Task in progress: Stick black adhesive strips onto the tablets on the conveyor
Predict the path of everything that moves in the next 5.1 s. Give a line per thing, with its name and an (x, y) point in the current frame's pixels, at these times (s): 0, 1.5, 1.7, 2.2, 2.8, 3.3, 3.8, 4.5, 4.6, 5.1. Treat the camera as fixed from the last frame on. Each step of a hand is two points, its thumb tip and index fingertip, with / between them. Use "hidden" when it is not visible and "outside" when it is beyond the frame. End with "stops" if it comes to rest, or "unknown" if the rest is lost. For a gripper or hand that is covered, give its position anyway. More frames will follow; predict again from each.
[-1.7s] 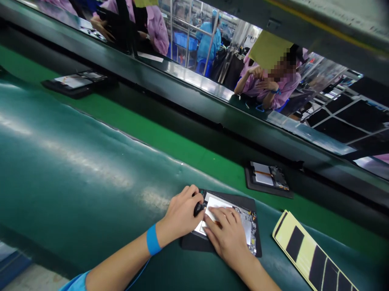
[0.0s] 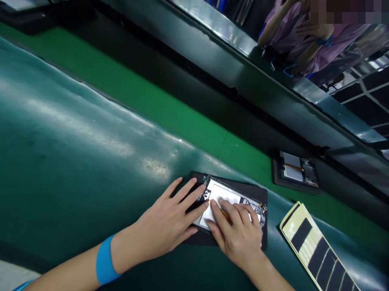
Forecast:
left hand: (198, 226)/(211, 204) (200, 228)/(209, 205) (200, 229)/(208, 205) (200, 228)/(208, 204) (198, 231)/(208, 205) (196, 233)/(208, 207) (197, 234)/(208, 206) (198, 232)/(208, 207) (198, 232)/(208, 207) (195, 235)/(208, 207)
right hand: (212, 220)/(212, 203) (219, 215)/(210, 208) stops

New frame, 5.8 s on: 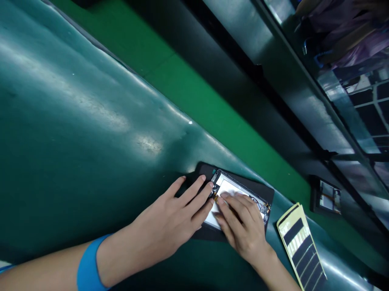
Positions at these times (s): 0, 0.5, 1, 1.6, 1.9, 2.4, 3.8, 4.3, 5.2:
open tablet on black foam pad: (236, 207) (236, 207) (236, 207) (236, 207) (236, 207) (236, 207) (236, 207) (236, 207) (228, 210)
left hand: (197, 224)/(214, 201) (195, 225)/(212, 202) (198, 225)/(211, 202) (202, 222)/(211, 202) (201, 222)/(210, 201) (201, 221)/(211, 202) (203, 219)/(212, 198) (207, 202)/(209, 195) (210, 197)/(210, 192)
right hand: (221, 213)/(219, 201) (222, 203)/(221, 201) (221, 204)/(220, 201) (219, 207)/(217, 201) (217, 214)/(214, 201) (216, 217)/(212, 201) (223, 211)/(227, 194) (212, 211)/(217, 195) (205, 202)/(225, 180)

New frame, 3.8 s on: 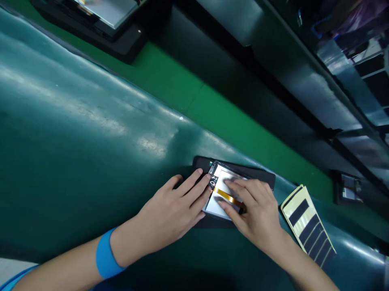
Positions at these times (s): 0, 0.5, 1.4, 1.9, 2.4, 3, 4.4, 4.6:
open tablet on black foam pad: (234, 196) (234, 196) (229, 199) (230, 200) (226, 202) (205, 202) outside outside
open tablet on black foam pad: (109, 12) (109, 12) (109, 12) (109, 12) (109, 12) (109, 12) (179, 45) (177, 46)
left hand: (205, 210)/(212, 190) (206, 193)/(208, 187) (209, 189)/(209, 184) (209, 189)/(211, 185) (209, 189)/(208, 186) (200, 236)/(211, 210) (169, 143)/(175, 130) (162, 139)/(168, 123)
right hand: (223, 200)/(226, 184) (213, 202)/(217, 186) (207, 194)/(224, 171) (209, 193)/(227, 174) (225, 203)/(224, 193) (230, 203)/(244, 182) (200, 75)/(199, 80) (199, 75)/(197, 80)

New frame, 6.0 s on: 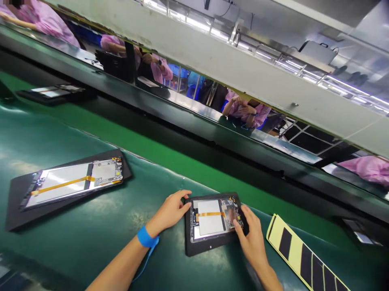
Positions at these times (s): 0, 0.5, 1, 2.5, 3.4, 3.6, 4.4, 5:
open tablet on black foam pad: (215, 219) (207, 223) (210, 227) stops
left hand: (189, 204)/(193, 196) (186, 202)/(191, 196) (188, 208)/(190, 207) (180, 221)/(192, 213) stops
right hand: (236, 223)/(239, 209) (234, 244)/(235, 231) (197, 214)/(196, 214) (197, 214)/(195, 215) (194, 218)/(192, 215) (194, 223)/(192, 214) (193, 226)/(190, 213) (195, 214)/(192, 212)

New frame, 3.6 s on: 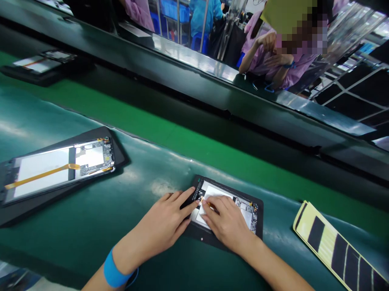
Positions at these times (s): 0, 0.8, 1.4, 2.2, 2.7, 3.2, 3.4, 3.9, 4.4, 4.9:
black adhesive strip: hidden hidden hidden (175, 198) (167, 200) hidden hidden hidden hidden hidden
left hand: (186, 215)/(200, 204) (186, 215)/(200, 203) (186, 214)/(201, 201) (145, 198)/(188, 177) (159, 196)/(180, 181) (182, 210)/(195, 203) (184, 215)/(197, 209) (191, 220)/(199, 205) (193, 221)/(202, 203) (194, 223)/(204, 200)
right hand: (205, 215)/(202, 204) (205, 216)/(200, 203) (206, 205)/(202, 202) (180, 202)/(175, 196) (184, 197)/(183, 205) (203, 200)/(207, 204) (201, 201)/(203, 204) (200, 199)/(202, 201) (201, 199)/(200, 195) (221, 202)/(217, 194)

